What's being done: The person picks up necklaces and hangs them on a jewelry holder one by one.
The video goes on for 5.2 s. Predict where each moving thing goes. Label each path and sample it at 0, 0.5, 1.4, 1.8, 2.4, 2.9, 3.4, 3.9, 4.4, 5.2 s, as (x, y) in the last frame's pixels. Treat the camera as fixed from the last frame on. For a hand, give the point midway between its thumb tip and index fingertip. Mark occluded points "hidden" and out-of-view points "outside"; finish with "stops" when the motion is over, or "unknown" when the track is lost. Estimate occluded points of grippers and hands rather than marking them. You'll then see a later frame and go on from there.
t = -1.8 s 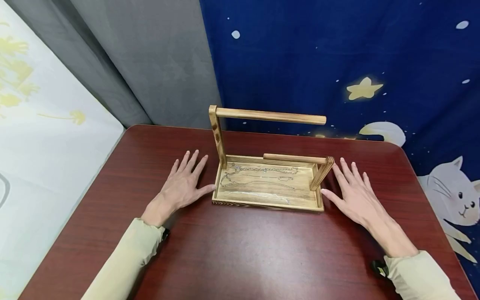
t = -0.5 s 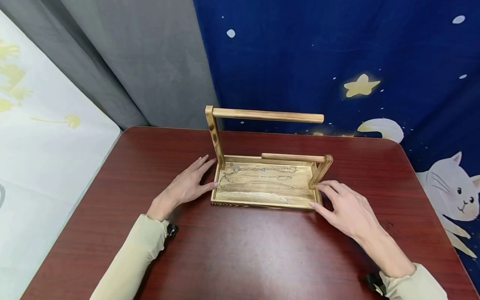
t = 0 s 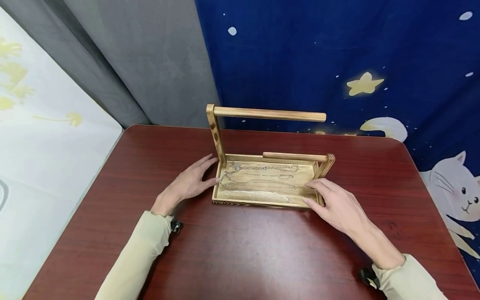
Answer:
right hand: (301, 194) (292, 193) (278, 192) (272, 194) (268, 192) stops

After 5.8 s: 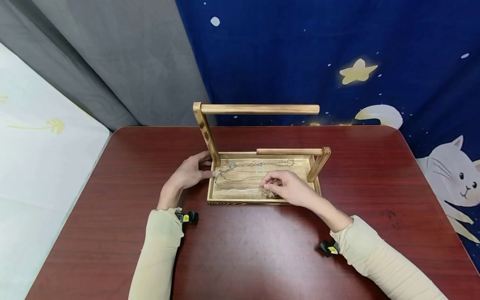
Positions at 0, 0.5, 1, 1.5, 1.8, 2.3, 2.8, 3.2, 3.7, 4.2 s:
thin pale silver chain necklace: (254, 192) (256, 191) (258, 190) (262, 191) (269, 190) (277, 190) (289, 189) (303, 187) (314, 184) (325, 179)
right hand: (259, 188) (257, 188) (259, 189) (263, 187) (266, 185) (275, 183) (288, 179) (302, 177) (316, 176) (330, 170)

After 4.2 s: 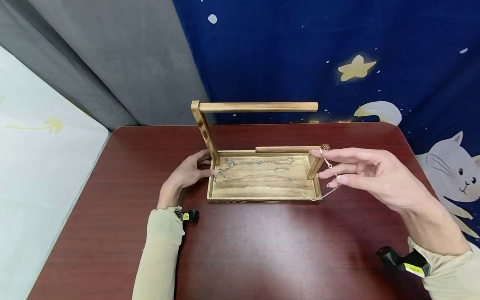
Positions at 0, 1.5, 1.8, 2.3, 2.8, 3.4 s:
thin pale silver chain necklace: (324, 177) (345, 154) (346, 150) (343, 143) (339, 135) (325, 129)
right hand: (329, 168) (358, 138) (359, 132) (354, 123) (350, 113) (333, 104)

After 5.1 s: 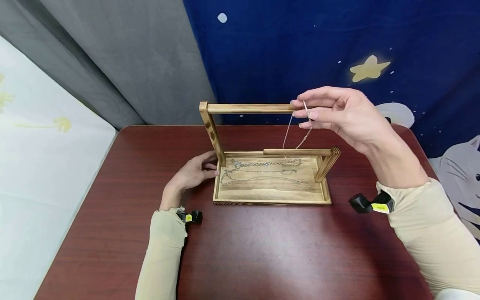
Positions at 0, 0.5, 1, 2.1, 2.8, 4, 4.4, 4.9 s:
thin pale silver chain necklace: (297, 131) (290, 133) (281, 132) (253, 134) (237, 136) (229, 137) stops
right hand: (300, 107) (286, 109) (273, 106) (242, 108) (222, 108) (217, 125) (219, 127) (228, 128)

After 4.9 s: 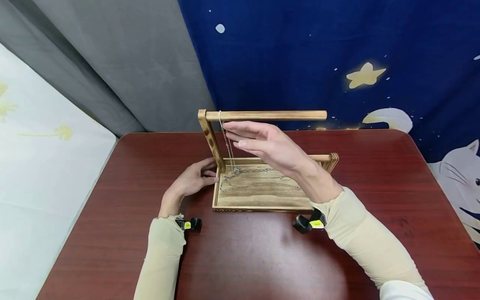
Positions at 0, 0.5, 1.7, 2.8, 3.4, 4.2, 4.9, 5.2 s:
right hand: (227, 135) (241, 135) (265, 148) (273, 163) (275, 172) (277, 178) stops

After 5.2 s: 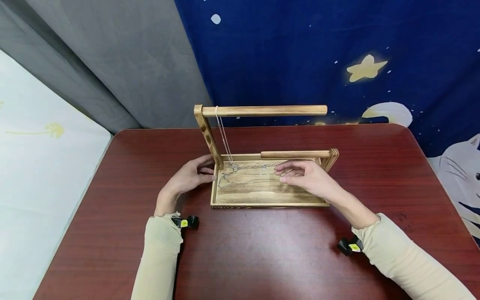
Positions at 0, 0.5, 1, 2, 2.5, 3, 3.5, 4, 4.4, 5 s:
right hand: (274, 175) (273, 176) (271, 177) (267, 180) (267, 181) (265, 183) (263, 184) (263, 185) (264, 186) (267, 179)

